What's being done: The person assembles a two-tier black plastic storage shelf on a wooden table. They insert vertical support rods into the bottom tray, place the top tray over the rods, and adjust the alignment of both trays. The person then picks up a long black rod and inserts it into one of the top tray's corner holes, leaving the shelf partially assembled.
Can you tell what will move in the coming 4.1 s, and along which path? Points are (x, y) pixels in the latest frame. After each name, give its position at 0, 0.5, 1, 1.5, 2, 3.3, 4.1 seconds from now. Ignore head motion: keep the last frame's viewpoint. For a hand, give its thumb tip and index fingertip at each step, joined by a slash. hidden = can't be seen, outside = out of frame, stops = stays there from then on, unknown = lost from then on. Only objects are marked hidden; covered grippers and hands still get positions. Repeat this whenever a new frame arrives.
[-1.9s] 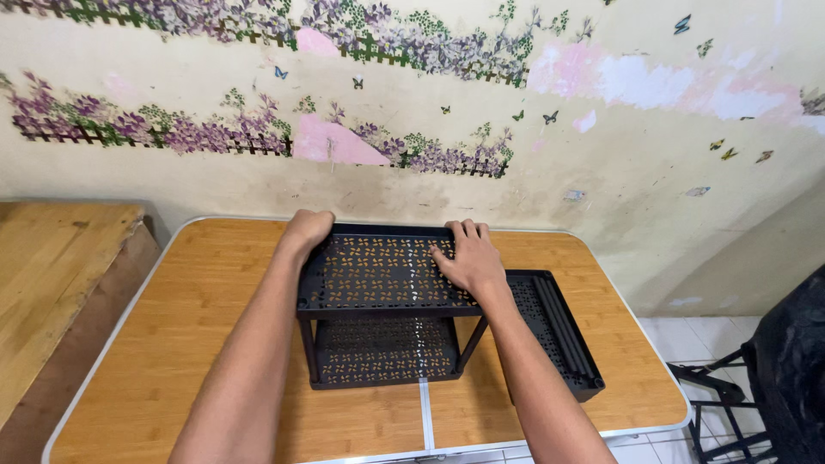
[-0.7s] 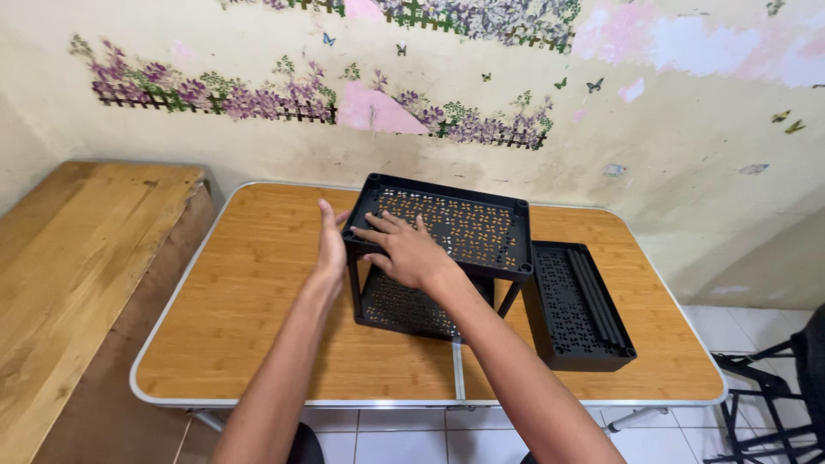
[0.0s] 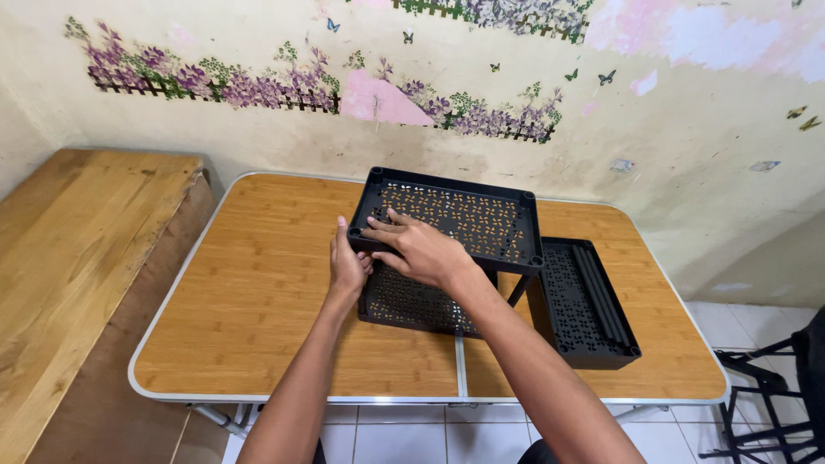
left hand: (335, 221)/(359, 246) (336, 243)/(363, 255) (343, 228)/(365, 242) (490, 206)/(485, 198) (500, 238)/(493, 210) (496, 239)/(493, 207) (495, 233)/(486, 202)
right hand: (377, 259)/(366, 232) (374, 261)/(367, 234) (422, 243)/(430, 223) (553, 216)/(519, 229) (506, 267)/(511, 266) (503, 275)/(513, 300) (502, 278)/(511, 300)

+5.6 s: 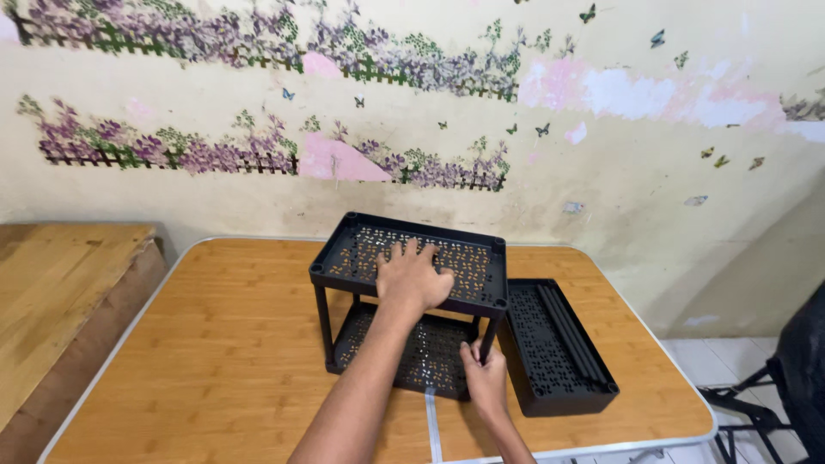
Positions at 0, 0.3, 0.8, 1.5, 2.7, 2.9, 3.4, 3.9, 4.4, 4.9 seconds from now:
left hand: (445, 273)/(431, 246) (445, 271)/(428, 248) (446, 272)/(430, 245) (446, 272)/(432, 247) (446, 272)/(434, 246) (446, 271)/(434, 247) (447, 272)/(437, 246) (449, 274)/(434, 250) (378, 275)/(374, 256) (317, 287)/(344, 313)
right hand: (463, 339)/(478, 358) (475, 311)/(484, 323) (473, 314)/(486, 333) (471, 321)/(487, 342) (461, 351)/(477, 373) (461, 352)/(478, 373) (458, 369)/(472, 379) (461, 366)/(480, 382) (491, 334)/(493, 328) (493, 335)/(486, 363)

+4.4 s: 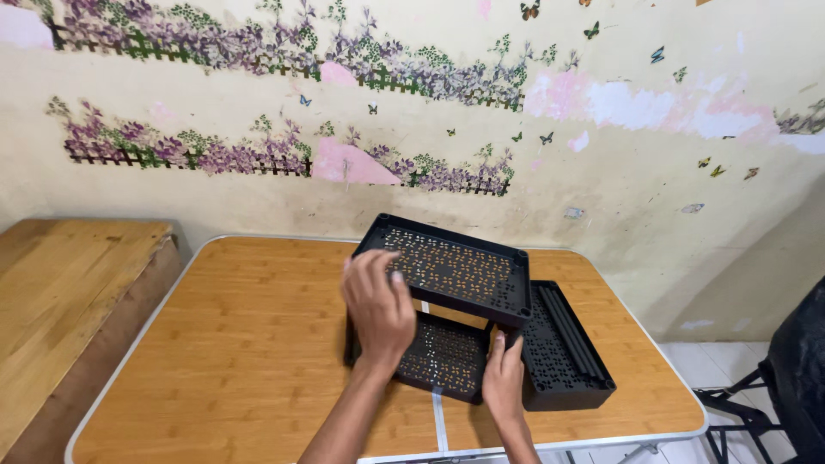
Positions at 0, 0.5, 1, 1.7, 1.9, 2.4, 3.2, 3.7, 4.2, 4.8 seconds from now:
two-tier black plastic shelf: (436, 303) (434, 307) (428, 310) (427, 311) (428, 313) (427, 315) (422, 310) (408, 296) stops
left hand: (396, 273)/(392, 256) (334, 285)/(358, 311) (325, 298)/(349, 316) (323, 302)/(345, 321) (325, 305)/(346, 325) (323, 307)/(348, 324) (396, 282)/(388, 276) (397, 275)/(388, 275) (543, 355)/(549, 341) (550, 380)/(548, 363)
right hand: (499, 333)/(500, 327) (501, 334)/(495, 360) (499, 337)/(495, 366) (489, 347)/(491, 374) (491, 341)/(489, 367) (501, 325)/(501, 348) (495, 327)/(492, 326) (479, 306)/(483, 295) (542, 347)/(545, 338) (555, 369)/(558, 350)

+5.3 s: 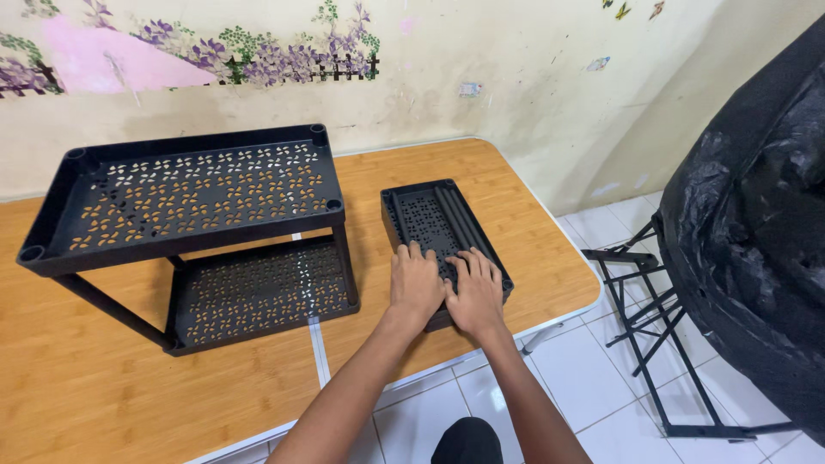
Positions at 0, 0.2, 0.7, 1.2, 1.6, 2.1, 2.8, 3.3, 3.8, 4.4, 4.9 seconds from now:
two-tier black plastic shelf: (213, 232) (213, 232) (213, 232) (213, 232) (229, 229) (236, 225) (244, 231) stops
long black plastic rod: (454, 223) (454, 223) (448, 227) (189, 139) (11, 125) outside outside outside outside outside outside
left hand: (442, 281)/(428, 259) (443, 279)/(432, 253) (440, 258)/(430, 237) (173, 264)/(181, 245) (26, 249)/(23, 227) outside/(14, 192) outside outside outside outside outside
right hand: (446, 282)/(450, 258) (443, 284)/(446, 261) (448, 241)/(445, 224) (194, 202)/(187, 178) (90, 237)/(119, 223) (114, 236)/(145, 223) (119, 243)/(125, 207) (121, 240)/(130, 206) (117, 239)/(131, 206) stops

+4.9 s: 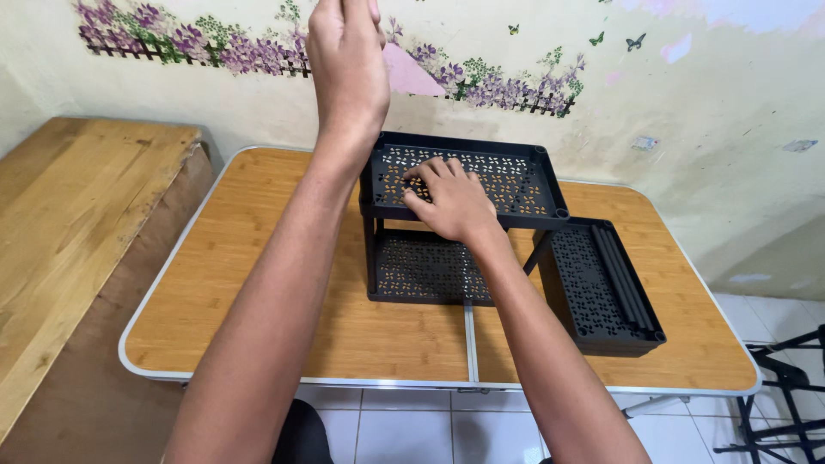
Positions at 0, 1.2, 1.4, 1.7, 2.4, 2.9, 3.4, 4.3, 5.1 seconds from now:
two-tier black plastic shelf: (454, 214) (456, 212) (454, 215) (454, 216) (479, 205) (487, 203) (479, 201) stops
long black plastic rod: (357, 103) (361, 101) (364, 104) (363, 107) (413, 97) (426, 91) (414, 90) (399, 90) (398, 86)
left hand: outside/(370, 29) outside/(343, 36) outside/(352, 42) outside/(352, 47) outside/(409, 31) outside/(427, 26) outside/(418, 31) outside/(411, 35) outside/(406, 42)
right hand: (407, 196)/(412, 177) (407, 196)/(413, 179) (407, 199)/(412, 182) (406, 200)/(413, 184) (438, 184)/(443, 168) (439, 206)/(446, 173) (449, 217)/(440, 171) (443, 215)/(432, 162) (440, 215)/(440, 157)

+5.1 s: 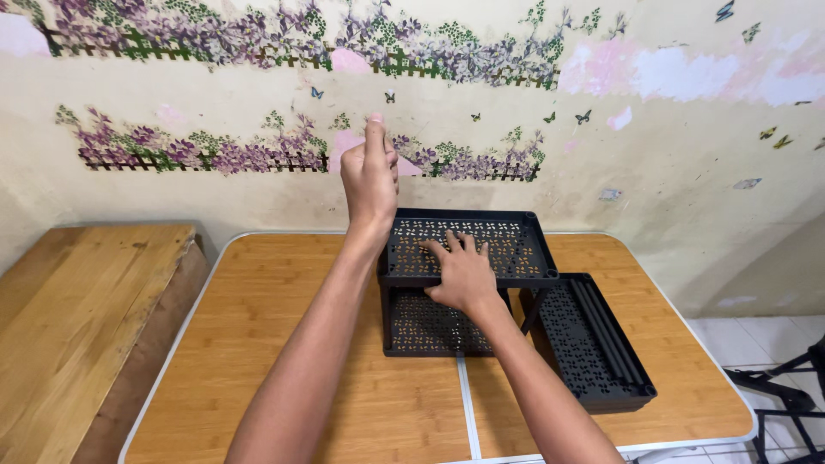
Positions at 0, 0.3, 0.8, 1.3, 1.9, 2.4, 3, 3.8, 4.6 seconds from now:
two-tier black plastic shelf: (462, 278) (460, 277) (460, 274) (460, 274) (460, 276) (459, 277) (460, 309) (456, 321) (463, 325)
long black plastic rod: (380, 200) (379, 198) (383, 193) (380, 193) (381, 199) (374, 205) (372, 238) (357, 256) (366, 255)
left hand: (372, 116)/(384, 164) (367, 118)/(378, 169) (388, 127)/(387, 145) (370, 113)/(382, 166) (379, 130)/(388, 152) (373, 135)/(386, 161) (368, 159)/(385, 202) (352, 177)/(371, 189) (362, 198)/(355, 182)
right hand: (430, 294)/(424, 241) (428, 294)/(426, 241) (427, 290)/(428, 238) (426, 291)/(428, 239) (428, 293)/(423, 239) (432, 290)/(419, 243) (433, 324)/(421, 270) (434, 337)/(422, 284) (432, 337)/(423, 282)

